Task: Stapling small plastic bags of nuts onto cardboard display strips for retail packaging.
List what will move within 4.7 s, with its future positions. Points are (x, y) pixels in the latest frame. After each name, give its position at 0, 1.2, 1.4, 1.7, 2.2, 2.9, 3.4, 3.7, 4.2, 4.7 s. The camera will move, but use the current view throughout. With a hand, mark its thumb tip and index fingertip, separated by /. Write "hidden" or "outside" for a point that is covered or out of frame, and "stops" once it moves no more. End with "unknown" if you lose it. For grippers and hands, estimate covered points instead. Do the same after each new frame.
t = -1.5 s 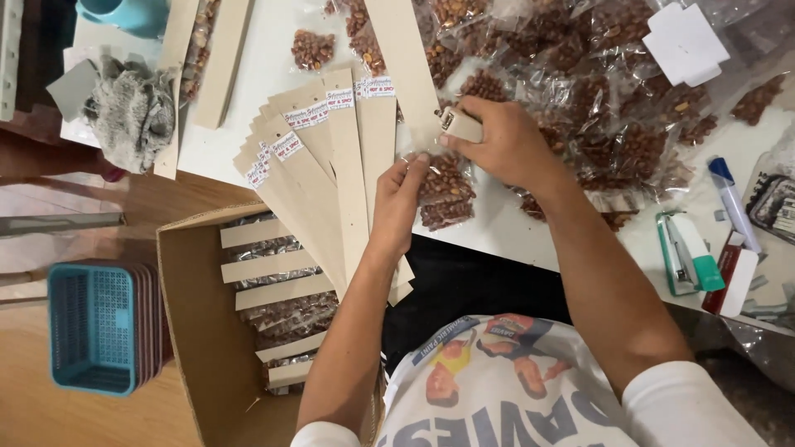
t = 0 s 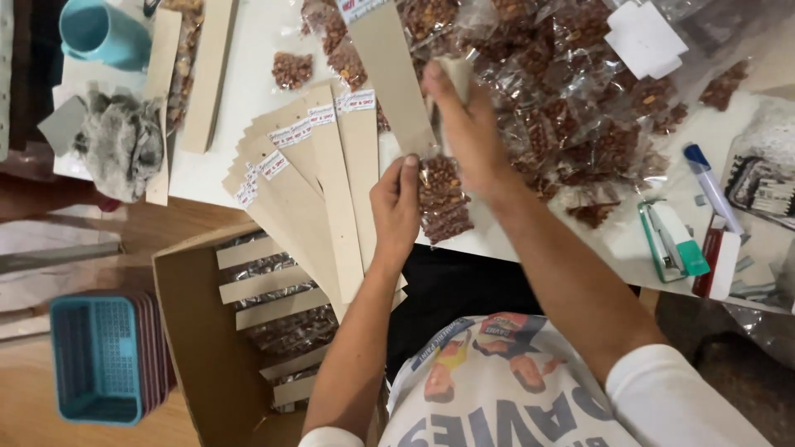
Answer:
beige stapler: (455, 84) (428, 78) (423, 65) (505, 1) (429, 60) (510, 38) (438, 40) (443, 52) (434, 176) (449, 46)
labelled cardboard strip: (400, 93) (397, 86) (399, 82) (380, 112) (390, 107) (390, 120) (404, 118) (431, 126) (413, 132) (429, 145)
small bag of nuts: (447, 226) (439, 225) (448, 220) (451, 236) (449, 239) (464, 243) (466, 245) (482, 247) (478, 255) (490, 259)
small bag of nuts: (445, 207) (436, 208) (443, 203) (444, 219) (443, 224) (457, 229) (460, 230) hidden hidden hidden
small bag of nuts: hidden hidden hidden hidden (418, 151) (420, 163) (432, 172) hidden hidden hidden
small bag of nuts: hidden hidden hidden hidden hidden (430, 92) (423, 147) (444, 157) hidden hidden
small bag of nuts: hidden hidden hidden hidden hidden hidden hidden hidden (407, 139) (438, 142)
left hand: (410, 161)/(411, 193) (404, 150)/(405, 185) (409, 147)/(422, 168) (384, 146)/(375, 136) (385, 137)/(385, 173) (384, 135)/(377, 128) (388, 132)/(384, 173) (418, 141)/(429, 125) (387, 114)/(415, 112) (410, 141)/(423, 141)
right hand: (433, 73)/(420, 89) (416, 40)/(410, 102) (409, 30)/(416, 90) (481, 0)/(481, 4) (393, 63)/(404, 83) (467, 61)/(467, 67) (410, 23)/(402, 63) (427, 16)/(423, 76) (411, 139)/(418, 144) outside/(422, 34)

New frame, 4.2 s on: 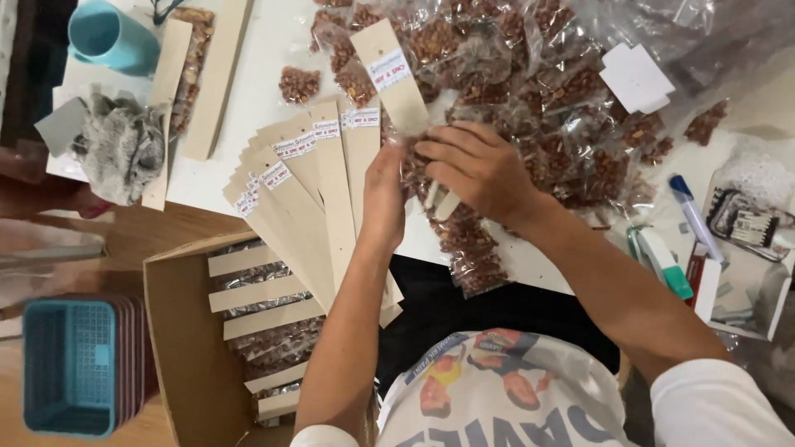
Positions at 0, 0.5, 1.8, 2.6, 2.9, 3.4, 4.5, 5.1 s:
beige stapler: (441, 199) (465, 79) (471, 73) (591, 156) (605, 186) (589, 198) (533, 140) (494, 189)
labelled cardboard strip: (422, 155) (437, 169) (440, 189) (170, 364) (112, 326) hidden hidden hidden
labelled cardboard strip: (335, 202) (335, 202) (335, 202) (335, 202) (335, 202) (335, 202) (336, 204) (428, 78)
small bag of nuts: (479, 277) (491, 282) (479, 293) hidden hidden hidden hidden hidden
small bag of nuts: (416, 161) (446, 166) (446, 189) hidden hidden hidden hidden hidden
left hand: (399, 137)/(424, 136) (420, 164)/(431, 165) (412, 158)/(426, 161) (115, 376)/(115, 380) (119, 355)/(166, 328) (299, 264)/(283, 248) (349, 292)/(327, 281) (431, 198)/(460, 193)
right hand: (421, 162)/(427, 167) (473, 37)/(438, 66) (453, 67)/(436, 84) (591, 191)/(593, 123) (604, 156)/(593, 155) (599, 228)/(596, 161) (524, 149)/(537, 130) (479, 193)/(481, 169)

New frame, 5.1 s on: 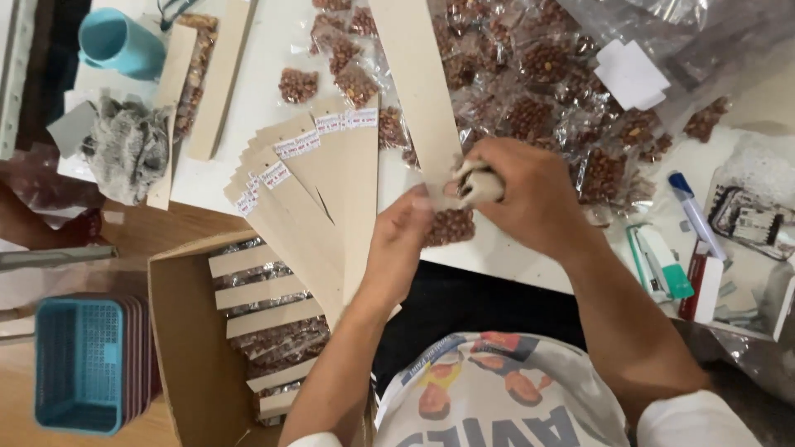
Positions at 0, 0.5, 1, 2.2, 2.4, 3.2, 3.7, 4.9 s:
beige stapler: (479, 184) (496, 126) (477, 151) (454, 151) (478, 118) (457, 119) (480, 138) (501, 78)
labelled cardboard strip: (414, 75) (396, 74) (417, 85) (401, 68) (352, 84) (382, 75) (348, 109) (380, 88)
small bag of nuts: (448, 223) (440, 208) (439, 216) (441, 217) (431, 218) (433, 214) (428, 230) (446, 227)
small bag of nuts: hidden hidden hidden hidden hidden (432, 197) (422, 208) (443, 211)
left hand: (416, 193)/(448, 189) (428, 181)/(440, 173) (426, 208)/(419, 184) (441, 200)/(455, 199) (412, 195)/(411, 186) (412, 179)/(427, 207) (394, 191)/(399, 186) (414, 172)/(407, 188)
right hand: (465, 188)/(465, 164) (450, 140)/(457, 125) (457, 152)/(448, 152) (445, 102)/(417, 117) (485, 134)/(477, 92) (426, 106)/(425, 123) (473, 155)/(484, 133) (483, 80)/(516, 59)

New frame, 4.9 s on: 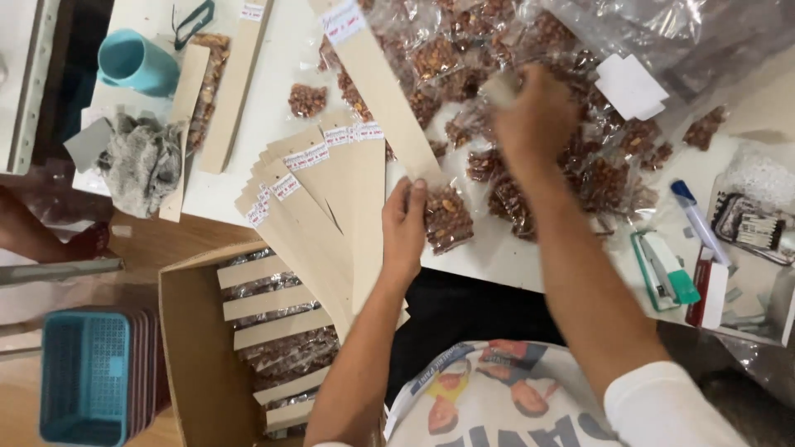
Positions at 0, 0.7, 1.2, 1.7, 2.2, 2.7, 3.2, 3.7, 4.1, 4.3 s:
beige stapler: (502, 91) (471, 120) (514, 134) (457, 246) (500, 180) (478, 140) (544, 146) (482, 103) (461, 118) (511, 96)
labelled cardboard strip: (385, 102) (409, 109) (401, 135) (436, 119) (426, 128) (461, 139) (421, 144) (434, 142) (420, 165) (420, 164)
small bag of nuts: (452, 236) (452, 241) (463, 256) (463, 262) (461, 263) (481, 261) (476, 271) (480, 273) (489, 279) (483, 280)
small bag of nuts: (448, 220) (450, 226) (457, 240) hidden hidden hidden hidden hidden hidden hidden
small bag of nuts: hidden hidden hidden (442, 197) (447, 191) (469, 210) hidden hidden hidden hidden
small bag of nuts: hidden hidden hidden hidden hidden hidden (464, 197) (458, 195) (446, 204) (443, 199)
left hand: (419, 182)/(413, 198) (419, 183)/(438, 195) (421, 189)/(414, 182) (424, 155)/(439, 179) (422, 180)/(440, 197) (450, 202)/(459, 183) (417, 176)/(419, 166) (432, 178)/(430, 208) (422, 182)/(434, 198) (414, 178)/(405, 167)
right hand: (484, 93)/(516, 72) (435, 115)/(435, 126) (524, 141)/(522, 104) (453, 216)/(457, 215) (470, 174)/(474, 164) (489, 103)/(452, 116) (505, 165)/(508, 153) (453, 101)/(448, 114) (470, 123)/(478, 111) (501, 106)/(505, 86)

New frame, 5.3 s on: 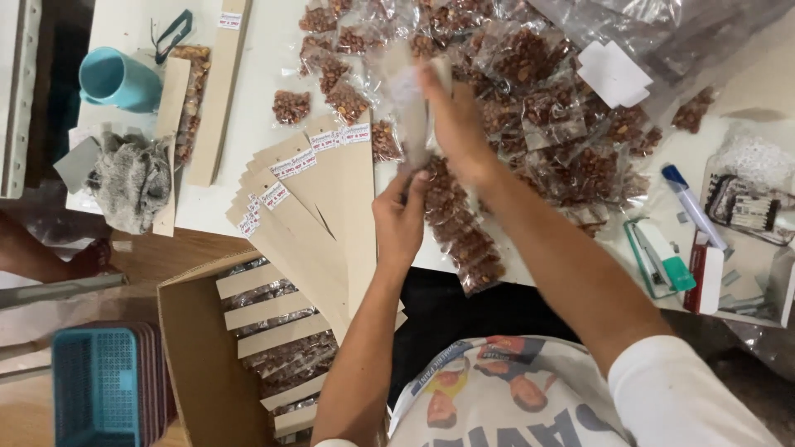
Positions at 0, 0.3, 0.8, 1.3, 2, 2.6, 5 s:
beige stapler: (435, 93) (506, 56) (434, 105) (437, 79) (438, 203) (452, 81) (518, 18)
labelled cardboard strip: (429, 165) (411, 172) (418, 170) (442, 171) (436, 182) (452, 185) hidden
small bag of nuts: (482, 276) (479, 278) (477, 282) (484, 278) (485, 293) (481, 298) hidden
small bag of nuts: hidden hidden hidden hidden (413, 161) (452, 179) hidden
left hand: (422, 178)/(425, 162) (387, 166)/(381, 156) (393, 153)/(401, 184) (420, 164)/(432, 161) (384, 141)/(414, 146) (431, 168)/(439, 185) (387, 392)/(383, 368)
right hand: (422, 75)/(427, 106) (496, 71)/(498, 61) (414, 121)/(421, 116) (429, 48)/(407, 101) (423, 166)/(430, 168) (447, 51)/(432, 87) (507, 14)/(529, 4)

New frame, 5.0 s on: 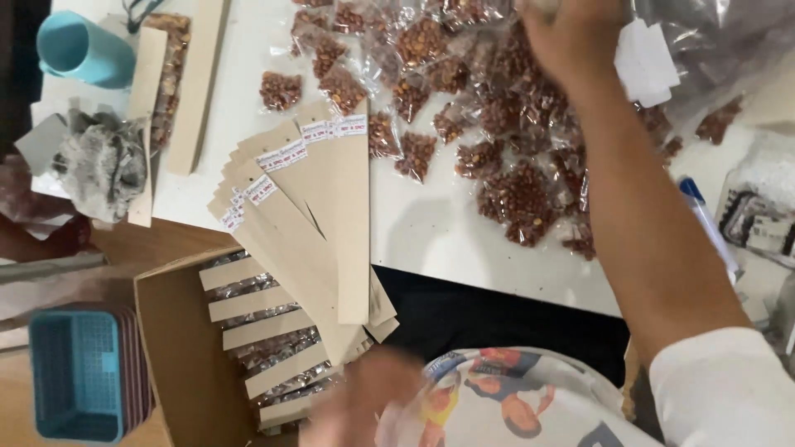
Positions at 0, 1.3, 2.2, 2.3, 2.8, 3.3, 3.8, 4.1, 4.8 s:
beige stapler: (537, 6) (413, 222) (518, 168) (554, 160) (479, 205) (515, 153) (450, 142) (483, 148) (459, 149)
labelled cardboard strip: (353, 214) (347, 227) (344, 239) (340, 202) (361, 50) (385, 63) (383, 50) (388, 67) (380, 71)
small bag of nuts: hidden hidden hidden (517, 144) (434, 248) (447, 234) (423, 206) (431, 219) (424, 224)
left hand: (374, 430)/(370, 401) (353, 300)/(334, 271) (336, 320)/(344, 317) (349, 341)/(353, 335) (408, 209)/(427, 198) (430, 193)/(440, 178) (412, 196)/(374, 153) (417, 210)/(421, 198) (405, 181)/(424, 194)
right hand: (525, 1)/outside (428, 195)/(421, 199) (507, 155)/(523, 153) (544, 151)/(563, 144) (463, 216)/(464, 192) (462, 170)/(469, 134) (462, 81)/(400, 100) (456, 161)/(480, 131) (437, 157)/(455, 156)

